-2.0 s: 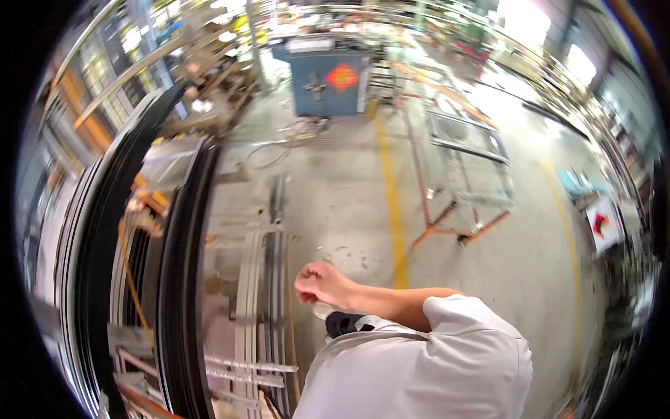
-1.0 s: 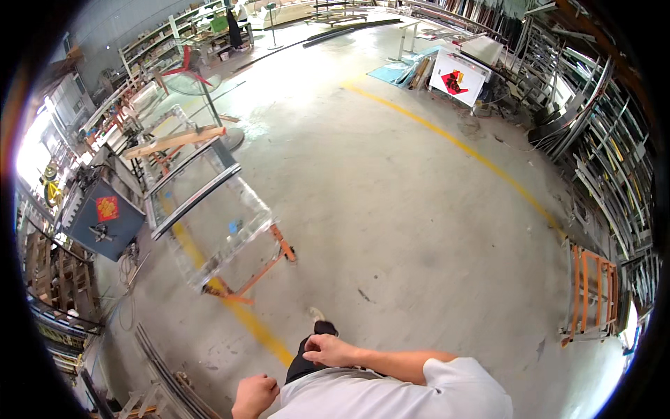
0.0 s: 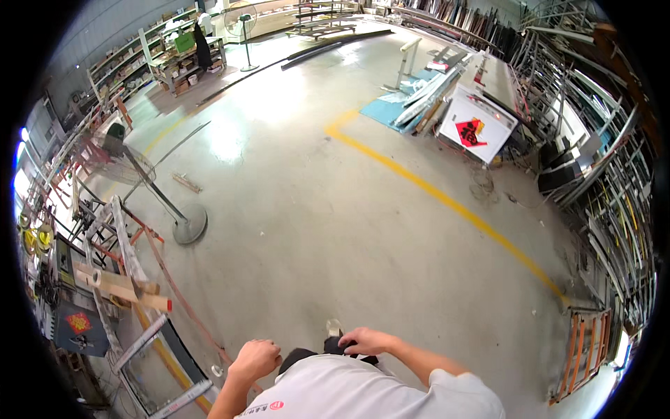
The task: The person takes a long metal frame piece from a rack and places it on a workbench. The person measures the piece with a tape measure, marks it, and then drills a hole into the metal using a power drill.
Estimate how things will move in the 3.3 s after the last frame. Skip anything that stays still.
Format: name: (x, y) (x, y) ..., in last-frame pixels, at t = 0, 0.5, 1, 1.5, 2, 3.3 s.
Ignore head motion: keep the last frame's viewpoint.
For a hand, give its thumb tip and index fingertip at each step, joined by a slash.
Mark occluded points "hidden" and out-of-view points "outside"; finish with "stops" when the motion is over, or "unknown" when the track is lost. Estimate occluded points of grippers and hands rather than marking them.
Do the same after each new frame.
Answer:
left hand: (280, 358)/(272, 358) (241, 217)/(240, 220) (220, 135)/(217, 138) (195, 119)/(194, 122) (159, 107)/(159, 109) (89, 144)/(89, 144)
right hand: (347, 351)/(340, 346) (274, 202)/(274, 204) (253, 136)/(255, 141) (200, 103)/(199, 105) (225, 116)/(228, 117) (125, 149)/(129, 148)

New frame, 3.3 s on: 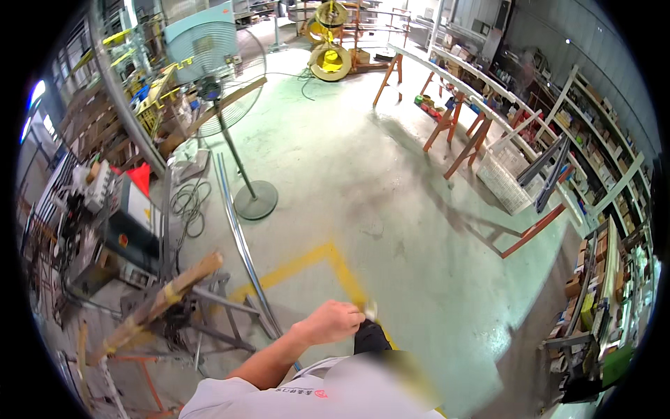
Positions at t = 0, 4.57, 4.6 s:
left hand: (354, 327)/(355, 323) (285, 19)/(284, 19) (285, 20)/(284, 20)
right hand: (389, 388)/(391, 395) (293, 9)/(293, 7) (294, 11)/(294, 8)

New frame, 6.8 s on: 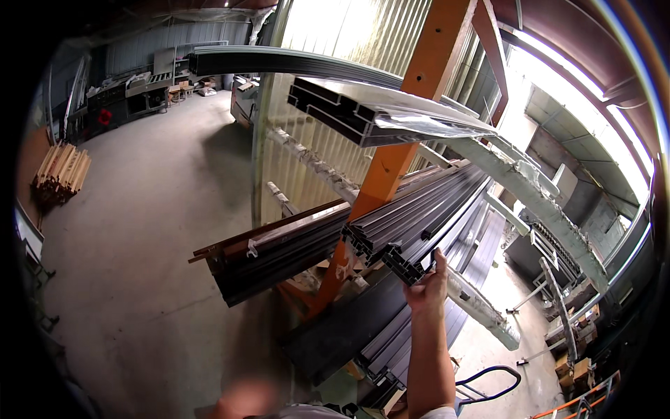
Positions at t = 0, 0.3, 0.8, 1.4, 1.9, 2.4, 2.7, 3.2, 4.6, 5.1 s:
wide black metal frame profile: (442, 227) (459, 237) (495, 273) (490, 341) (511, 375) (520, 387) (516, 377) (514, 372) hidden hidden
left hand: (270, 402)/(272, 399) (288, 403)/(291, 398) (310, 386)/(303, 379) (435, 375)/(438, 384) (493, 360)/(505, 371) (488, 393)/(503, 402) outside (472, 385)/(492, 399) unknown
right hand: (439, 251)/(424, 245) (456, 265)/(445, 259) (508, 329)/(493, 317) outside unknown

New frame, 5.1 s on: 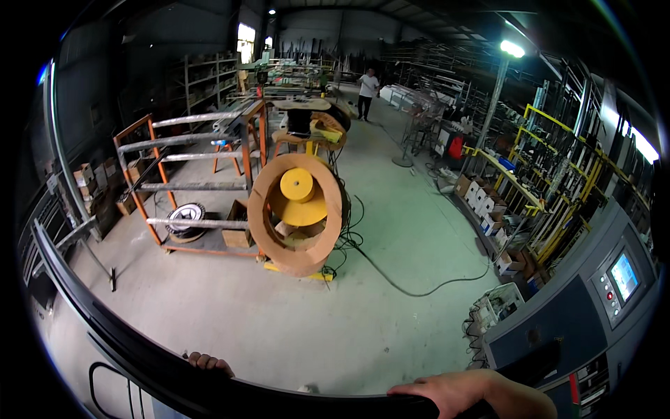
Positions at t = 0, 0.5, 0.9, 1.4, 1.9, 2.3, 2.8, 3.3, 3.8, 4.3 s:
wide black metal frame profile: (220, 392) (304, 248) (412, 181) (464, 182) (484, 166) (491, 165) (499, 166) (505, 167) (509, 188) (507, 193)
left hand: (188, 358)/(191, 366) (309, 218)/(320, 225) (425, 181)/(431, 184) (472, 186)/(474, 187) (488, 175)/(490, 176) (492, 174)/(493, 176) (502, 177)/(502, 176) (508, 176)/(509, 175) (502, 183)/(503, 185) (498, 183)/(501, 185)
right hand: outside/(395, 397) (454, 361)/(438, 320) (497, 297)/(486, 275) (500, 245)/(500, 244) (500, 195)/(502, 201) (506, 187)/(505, 193) (518, 182)/(517, 186) (528, 178)/(526, 182) (527, 191)/(524, 192) (525, 193)/(522, 195)

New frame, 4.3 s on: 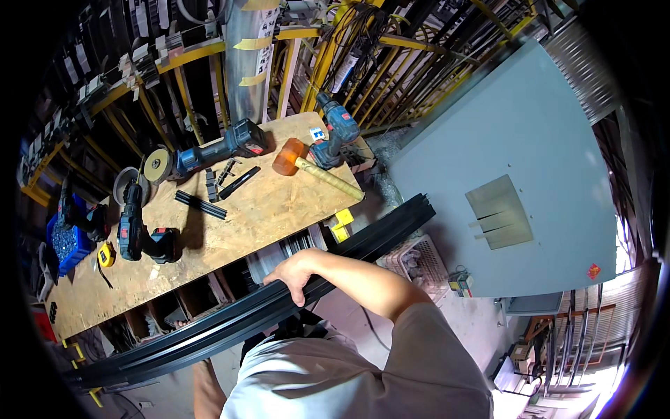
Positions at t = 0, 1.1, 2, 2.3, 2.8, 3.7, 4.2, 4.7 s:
wide black metal frame profile: (236, 323) (178, 332) (177, 329) (173, 329) (286, 257) stops
long narrow black metal strip: hidden hidden (153, 373) (146, 375) (126, 389) outside outside (556, 289)
left hand: (177, 333)/(177, 323) (121, 378)/(135, 382) (108, 371)/(114, 367) (99, 374)/(103, 361) (82, 383)/(79, 363) unknown
right hand: (307, 303)/(267, 287) (278, 302)/(268, 290) (267, 304)/(266, 286) (263, 315)/(262, 297) (283, 371)/(268, 345) (331, 399)/(331, 390) (382, 386)/(386, 370) (544, 322)/(544, 312)

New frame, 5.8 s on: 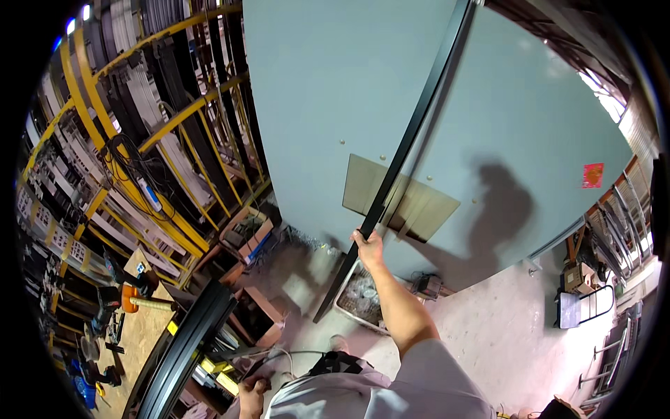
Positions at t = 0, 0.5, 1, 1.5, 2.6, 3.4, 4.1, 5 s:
wide black metal frame profile: (183, 351) (183, 351) (183, 351) (183, 351) (183, 351) (160, 417) outside outside
long narrow black metal strip: (389, 180) (392, 192) (409, 199) (420, 198) (403, 234) hidden hidden hidden
left hand: (263, 381)/(265, 379) (263, 375)/(269, 375) (259, 377)/(265, 376) (261, 387)/(266, 385) (271, 391)/(277, 389) (195, 395)/(200, 397) (175, 401)/(183, 401) outside
right hand: (356, 231)/(359, 231) (364, 238)/(366, 237) (368, 248)/(368, 247) (374, 250)/(375, 250) (378, 263)/(379, 256) (208, 355)/(174, 332) (207, 351)/(193, 344) (236, 385)/(226, 377)

